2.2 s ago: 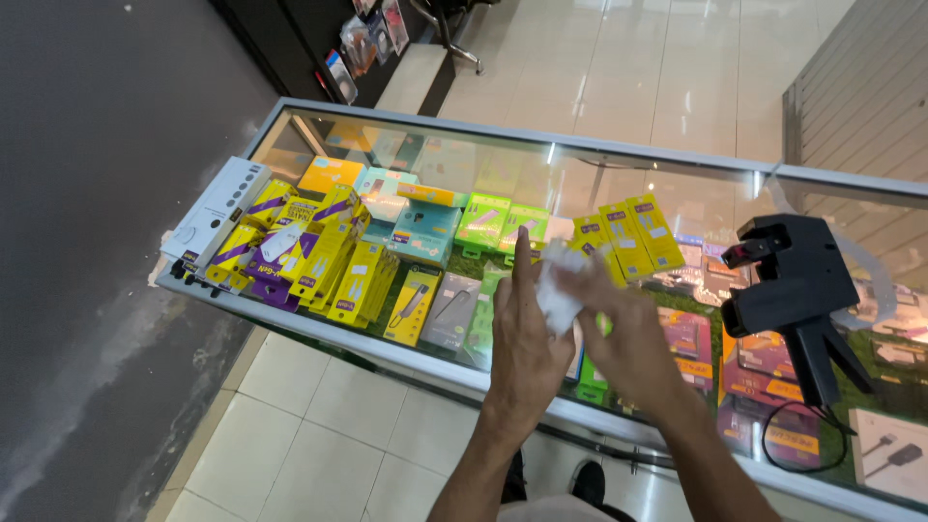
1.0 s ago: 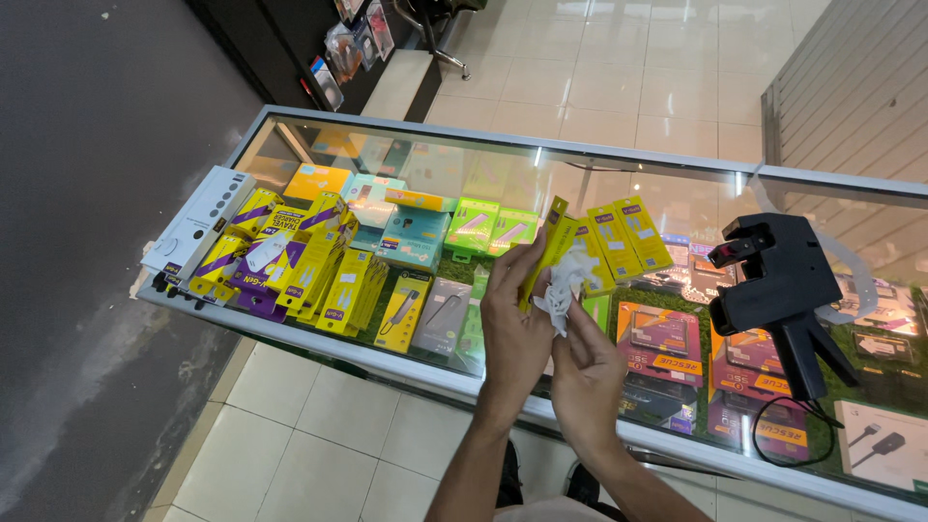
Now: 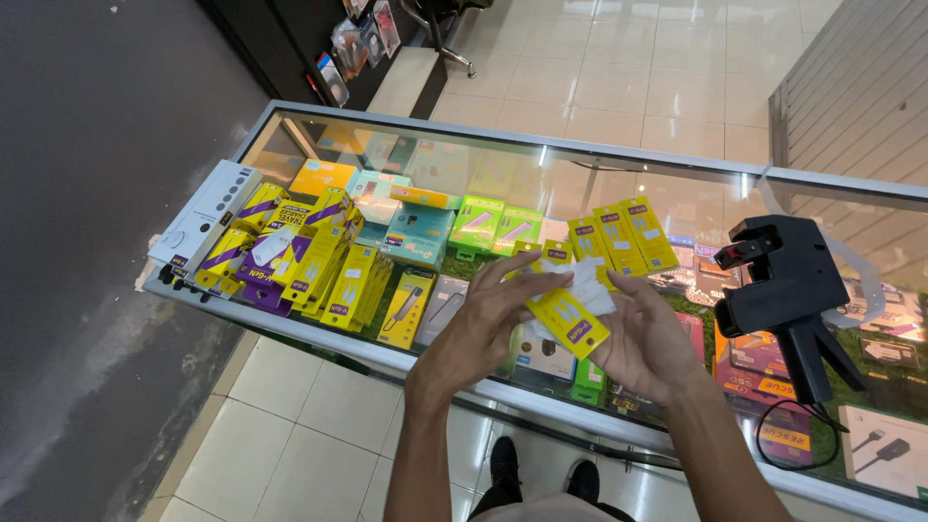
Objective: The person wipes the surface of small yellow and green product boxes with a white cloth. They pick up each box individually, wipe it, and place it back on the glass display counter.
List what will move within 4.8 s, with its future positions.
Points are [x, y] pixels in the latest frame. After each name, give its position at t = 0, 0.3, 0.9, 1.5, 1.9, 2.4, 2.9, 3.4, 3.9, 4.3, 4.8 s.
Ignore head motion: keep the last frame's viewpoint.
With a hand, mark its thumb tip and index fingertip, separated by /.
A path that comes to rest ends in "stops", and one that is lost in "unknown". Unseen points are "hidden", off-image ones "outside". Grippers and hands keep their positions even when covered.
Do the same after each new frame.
white cloth: [587, 287] [575, 278] [525, 290] [611, 271] [625, 271] [594, 278] [585, 284] [569, 283] [603, 239] [608, 261] [597, 267]
small yellow box: [566, 318] [553, 310] [358, 264] [335, 276] stops
small yellow box: [525, 254] [525, 254] [525, 254] [525, 254] [480, 278] [521, 278] [488, 286] [523, 283] [575, 279] [589, 298] [597, 282]
left hand: [533, 318]/[570, 284] [543, 304]/[545, 258] [386, 273]/[373, 243] [417, 290]/[419, 255] [513, 295]/[486, 286] [533, 298]/[508, 276] [528, 296]/[488, 287] [556, 280]/[550, 262] [582, 287]/[581, 266] [589, 295]/[589, 279] [601, 295]/[565, 244]
right hand: [612, 283]/[571, 282] [555, 294]/[551, 292] [523, 298]/[521, 286] [609, 275]/[607, 268] [625, 297]/[622, 287] [592, 299]/[593, 279] [581, 304]/[584, 283] [566, 332]/[558, 287] [611, 281]/[594, 258] [615, 277]/[604, 254] [589, 318]/[570, 299]

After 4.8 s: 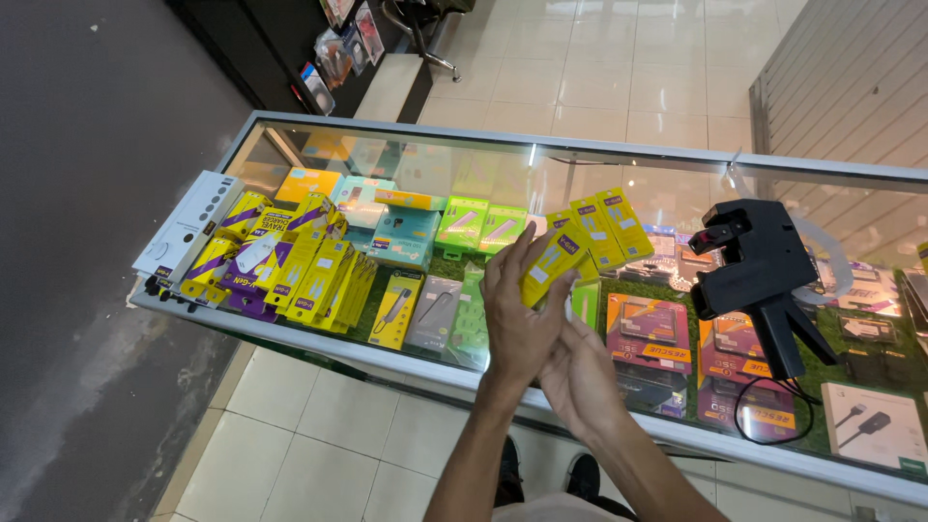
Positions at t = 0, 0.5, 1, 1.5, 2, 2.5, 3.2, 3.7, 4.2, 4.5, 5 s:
white cloth: [570, 257] [558, 263] [573, 320] [491, 294] [477, 280] [497, 283] [614, 248] [585, 240] [578, 221] [577, 232] [604, 238]
small yellow box: [551, 264] [540, 295] [515, 335] [421, 305] [387, 204] [341, 217] [354, 215] stops
small yellow box: [519, 262] [519, 262] [519, 262] [519, 262] [519, 262] [519, 262] [528, 254] [547, 259] [561, 253] [555, 250] [521, 256]
left hand: [574, 283]/[538, 235] [558, 310]/[538, 241] [533, 374]/[525, 280] [454, 296]/[433, 263] [417, 230]/[404, 184] [381, 217]/[370, 195] [556, 301]/[514, 255] [564, 281]/[565, 266] [575, 287]/[573, 260] [560, 289]/[565, 263] [534, 290]/[509, 245]
right hand: [567, 307]/[549, 290] [565, 309]/[536, 292] [572, 280]/[559, 289] [471, 309]/[485, 319] [469, 296]/[478, 274] [487, 292]/[496, 280] [623, 270]/[623, 238] [577, 292]/[585, 258] [591, 262]/[587, 243] [593, 275]/[582, 253] [614, 273]/[597, 252]

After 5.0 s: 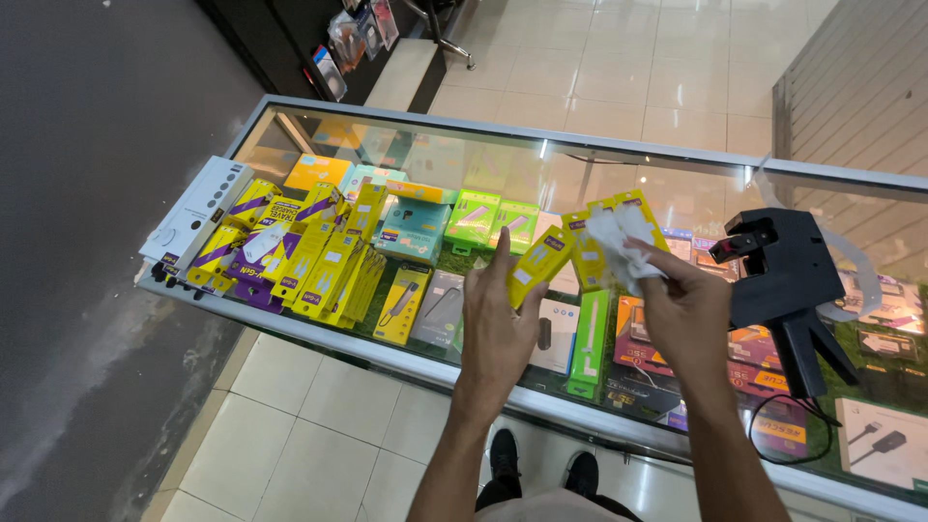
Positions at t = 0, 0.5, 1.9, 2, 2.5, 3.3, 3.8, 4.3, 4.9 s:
white cloth: [621, 242] [579, 241] [540, 297] [538, 324] [544, 284] [558, 280] [623, 284] [620, 276] [635, 308]
small yellow box: [538, 265] [555, 294] [502, 272] [498, 271] [497, 226] [350, 206] [360, 200] stops
left hand: [545, 294]/[521, 246] [563, 312]/[511, 242] [529, 275]/[496, 244] [507, 271]/[486, 245] [511, 227]/[503, 194] [389, 209]/[369, 173] [601, 238]/[602, 203] [606, 274]/[620, 269] [646, 301]/[636, 282]
right hand: [629, 279]/[612, 257] [568, 303]/[537, 284] [531, 320]/[528, 326] [523, 317]/[522, 322] [549, 279]/[545, 282] [569, 285]/[566, 282] [635, 276]/[631, 266] [685, 282]/[649, 268] [724, 290]/[646, 238]

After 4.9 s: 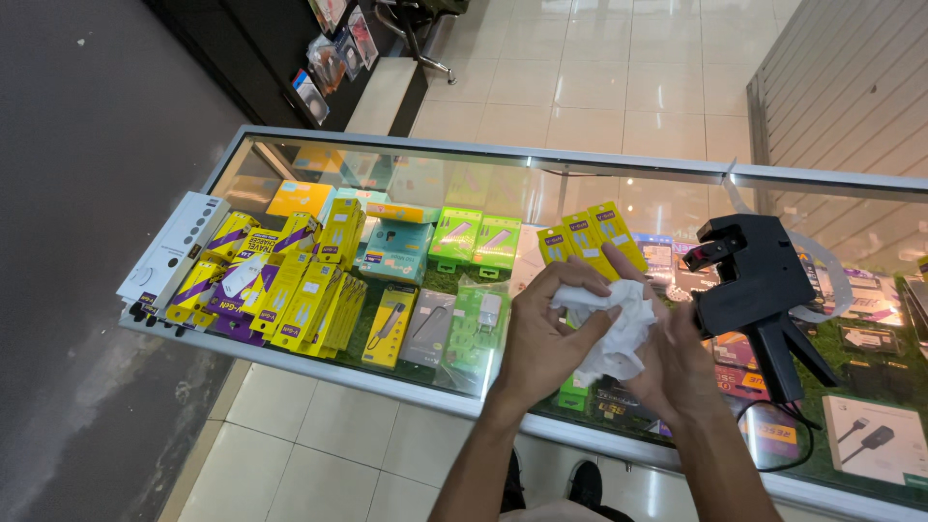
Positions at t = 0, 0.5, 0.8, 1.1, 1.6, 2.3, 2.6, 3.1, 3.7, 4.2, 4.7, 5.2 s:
white cloth: [609, 326] [637, 307] [636, 305] [568, 331] [572, 318] [616, 303] [603, 319] [591, 338] [599, 330] [600, 302] [597, 306] [588, 318]
small yellow box: [558, 249] [558, 249] [549, 278] [554, 272] [565, 293] [581, 322] [562, 311] [505, 271] [552, 294] [581, 334] [557, 305] [527, 318]
left hand: [619, 320]/[607, 301] [580, 287]/[578, 240] [573, 331]/[550, 244] [571, 337]/[530, 232] [585, 362]/[538, 242] [586, 387]/[601, 283] [603, 354]/[570, 266] [523, 266]/[507, 254] [593, 343]/[551, 278] [602, 379]/[595, 323] [549, 351]/[581, 351] [552, 358]/[517, 284]
right hand: [692, 306]/[618, 254] [638, 296]/[647, 262] [633, 295]/[642, 261] [566, 335]/[546, 282] [582, 346]/[563, 276] [593, 307]/[574, 305] [563, 306]/[566, 321] [571, 331]/[571, 336] [592, 308]/[575, 293] [605, 305]/[591, 300] [586, 309]/[572, 288] [588, 308]/[589, 307]

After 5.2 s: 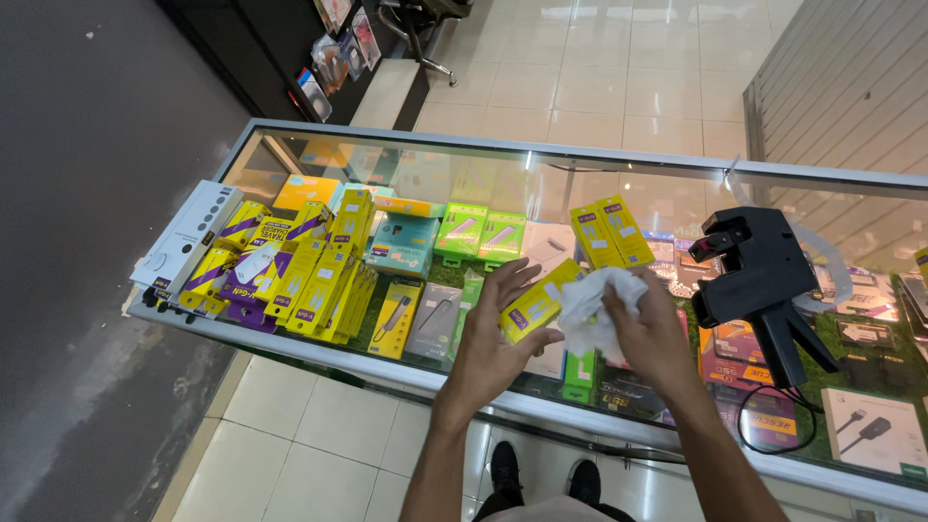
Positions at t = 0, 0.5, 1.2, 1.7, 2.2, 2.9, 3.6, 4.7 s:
white cloth: [596, 306] [564, 313] [565, 305] [550, 312] [600, 298] [653, 284] [594, 306] [590, 289]
small yellow box: [541, 300] [555, 299] [505, 268] [346, 199] [344, 212] stops
small yellow box: [596, 239] [596, 239] [596, 239] [596, 239] [596, 239] [559, 287] [596, 238] [576, 305]
left hand: [563, 342]/[529, 270] [572, 337]/[530, 246] [517, 306]/[509, 250] [371, 227]/[349, 193] [505, 239]/[487, 206] [545, 306]/[550, 279] [598, 263]/[585, 260] [596, 303]/[577, 242]
right hand: [596, 296]/[597, 296] [583, 328]/[562, 306] [551, 294]/[551, 288] [549, 305]/[548, 305] [601, 299]/[601, 292] [666, 293]/[676, 279] [599, 326]/[599, 289] [613, 310]/[573, 300]

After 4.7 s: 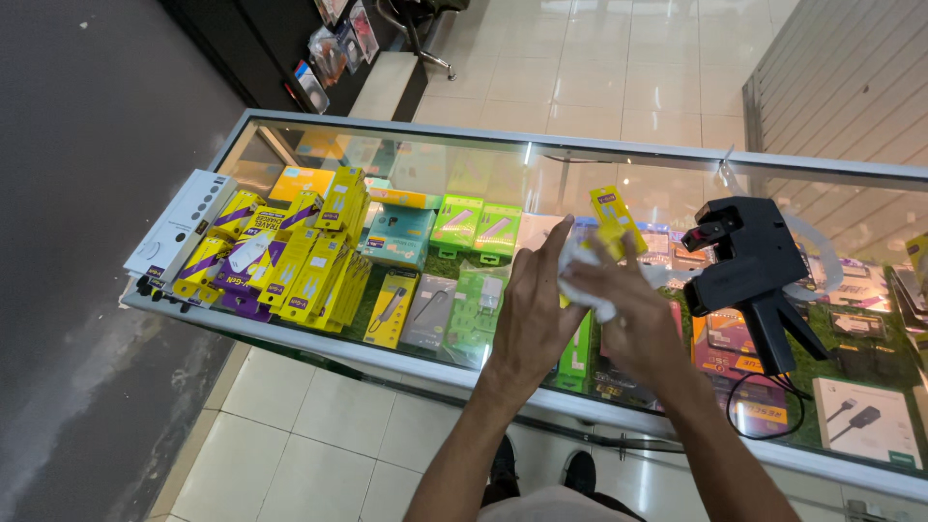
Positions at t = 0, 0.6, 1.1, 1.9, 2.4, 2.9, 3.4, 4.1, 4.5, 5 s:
white cloth: [584, 276] [622, 235] [640, 281] [574, 341] [583, 336] [581, 333] [623, 276] [597, 265] [561, 274] [564, 283]
small yellow box: [568, 290] [589, 274] [597, 277] [563, 255] [587, 256] [554, 240] [590, 264] [491, 248] [391, 194] [368, 227]
left hand: [590, 289]/[571, 228] [598, 299]/[566, 231] [613, 305]/[598, 269] [582, 285]/[547, 242] [579, 289]/[561, 246] [561, 274]/[535, 236] [600, 293]/[549, 246] [504, 276]/[470, 235] [405, 215]/[389, 199] [402, 229]/[389, 210]
right hand: [607, 297]/[566, 286] [636, 274]/[605, 250] [657, 278]/[644, 266] [577, 324]/[575, 313] [578, 327]/[567, 306] [592, 328]/[579, 317] [587, 298]/[582, 271] [619, 288]/[593, 250] [592, 308]/[557, 264] [595, 312]/[558, 271]

